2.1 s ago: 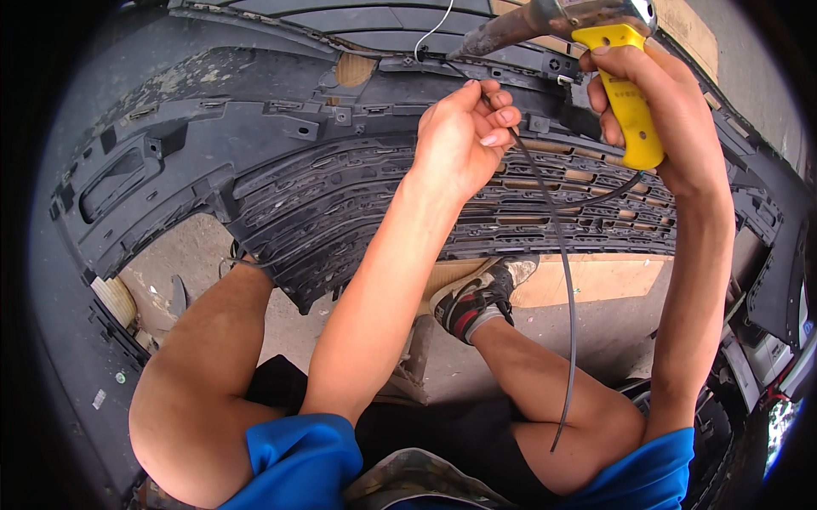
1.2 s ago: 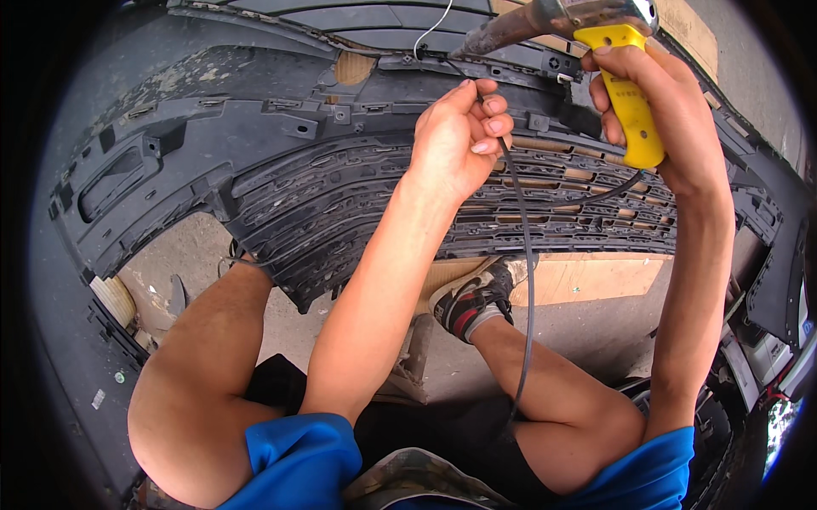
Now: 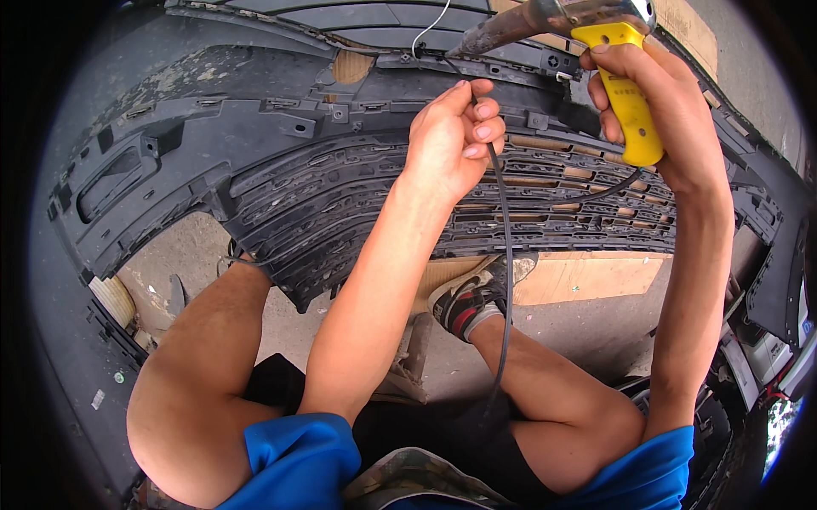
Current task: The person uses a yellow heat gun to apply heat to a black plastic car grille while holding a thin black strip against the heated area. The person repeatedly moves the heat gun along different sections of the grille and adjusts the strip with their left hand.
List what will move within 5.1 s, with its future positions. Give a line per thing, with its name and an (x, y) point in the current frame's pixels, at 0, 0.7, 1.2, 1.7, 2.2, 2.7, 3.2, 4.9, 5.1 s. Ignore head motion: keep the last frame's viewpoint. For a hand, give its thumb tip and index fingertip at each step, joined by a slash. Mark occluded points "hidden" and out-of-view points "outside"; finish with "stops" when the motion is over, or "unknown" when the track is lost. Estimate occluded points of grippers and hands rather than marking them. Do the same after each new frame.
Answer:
thin black plastic strip: (507, 224) (494, 227) (493, 225) (489, 221) (487, 218) (485, 216) stops
right hand: (598, 49)/(584, 67) (595, 50)/(579, 68) (596, 48)/(581, 66) (608, 49)/(588, 65) (607, 49)/(589, 65) (610, 49)/(590, 64) stops

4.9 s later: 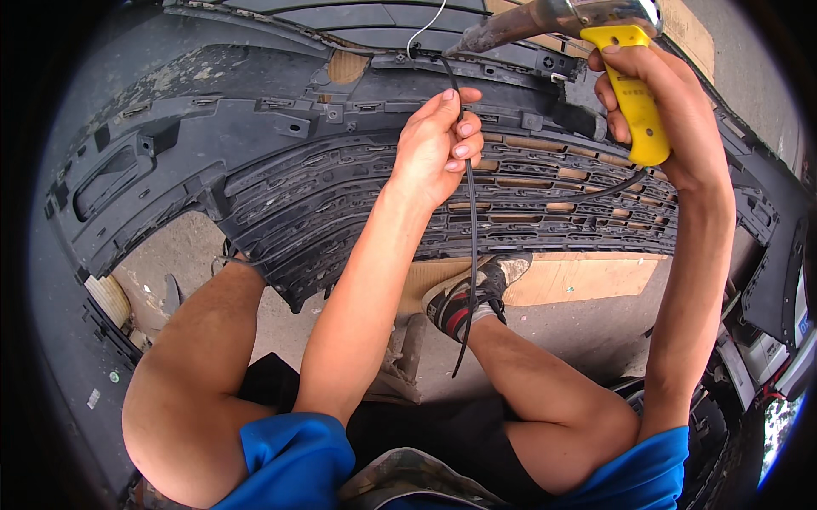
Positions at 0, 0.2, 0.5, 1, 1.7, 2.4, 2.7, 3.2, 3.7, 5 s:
thin black plastic strip: (474, 212) (477, 211) (484, 209) (464, 204) (460, 200) stops

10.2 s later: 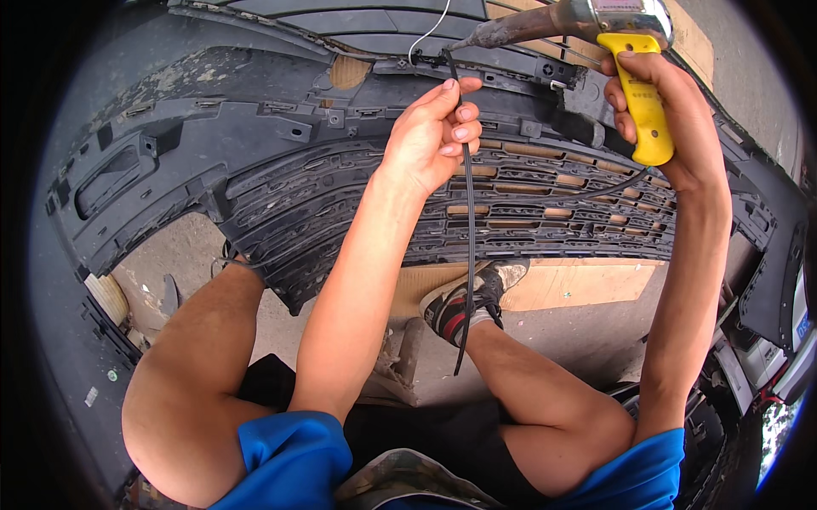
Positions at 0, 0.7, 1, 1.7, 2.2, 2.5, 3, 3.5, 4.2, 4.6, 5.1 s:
heat gun with yellow handle: (628, 47) (650, 73) (650, 136) (557, 143) (556, 138) (558, 129) (567, 125) (577, 130) (573, 141) (574, 143) (584, 146)
thin black plastic strip: hidden (483, 205) (477, 205) outside outside outside outside outside hidden hidden hidden
right hand: (626, 58)/(607, 73) (647, 85)/(628, 95) (643, 151)/(627, 146) (540, 162)/(536, 167) (536, 156)/(534, 159) (537, 151)/(536, 152) (549, 144)/(546, 145) (559, 149)/(549, 148) (564, 155)/(545, 157) (567, 155)/(547, 156) (576, 159)/(559, 161)

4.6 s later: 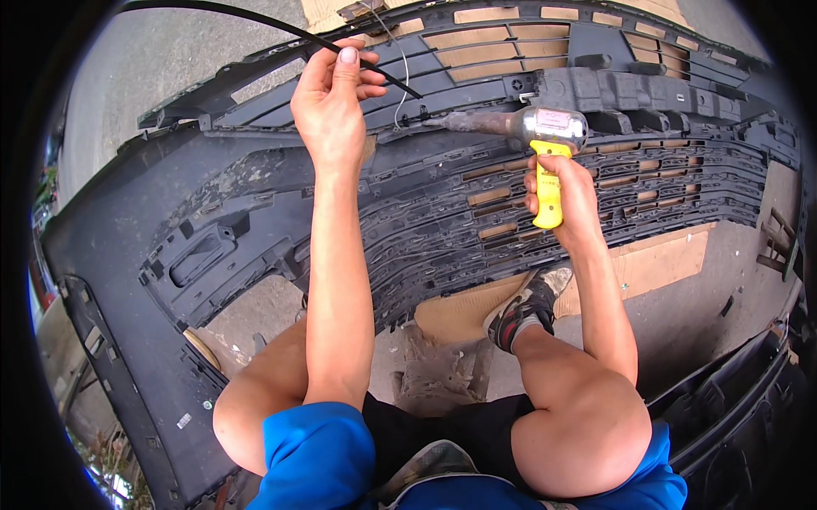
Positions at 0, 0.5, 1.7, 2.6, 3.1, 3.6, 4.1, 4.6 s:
heat gun with yellow handle: (549, 144) (557, 144) (550, 143) (575, 152) (689, 215) (756, 418) outside (695, 303)
thin black plastic strip: (268, 20) (272, 22) (284, 16) (264, 21) (187, 71) (242, 360) (200, 385) (302, 361)
left hand: (350, 50)/(362, 44) (350, 50)/(363, 45) (371, 56)/(378, 48) (367, 65)/(370, 56) (258, 90)/(267, 66) (110, 361)/(86, 316) (94, 381)/(79, 360) (290, 287)/(296, 213)
right hand: (545, 157)/(532, 165) (553, 158)/(542, 165) (547, 155)/(536, 164) (572, 164)/(559, 170) (687, 228)/(666, 230) (758, 415)/(732, 419) outside/(600, 502) (666, 324)/(654, 310)

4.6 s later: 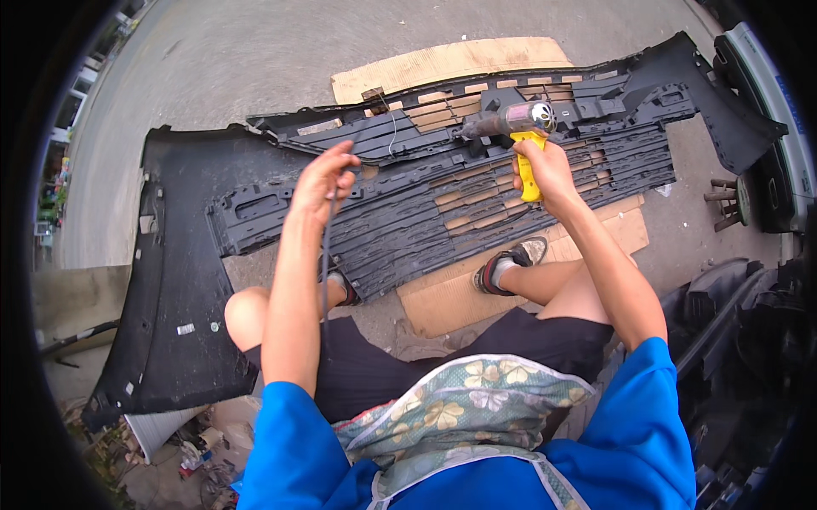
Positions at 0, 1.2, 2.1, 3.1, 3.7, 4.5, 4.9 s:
heat gun with yellow handle: (525, 131) (533, 119) (522, 110) (508, 105) (515, 101) (466, 136) (445, 134)
thin black plastic strip: (327, 242) (419, 223) (406, 214) (385, 207) (352, 204) (333, 237) (346, 215)
left hand: (348, 157)/(351, 144) (408, 179)/(411, 175) (388, 177)/(392, 173) (381, 155)/(388, 158) (333, 159)/(344, 159) (328, 176)/(346, 176) (340, 162)/(354, 160)
right hand: (517, 145)/(515, 151) (535, 122)/(529, 137) (534, 107)/(522, 124) (505, 113)/(506, 125) (510, 111)/(509, 121) (454, 151)/(459, 159) (434, 150)/(439, 156)

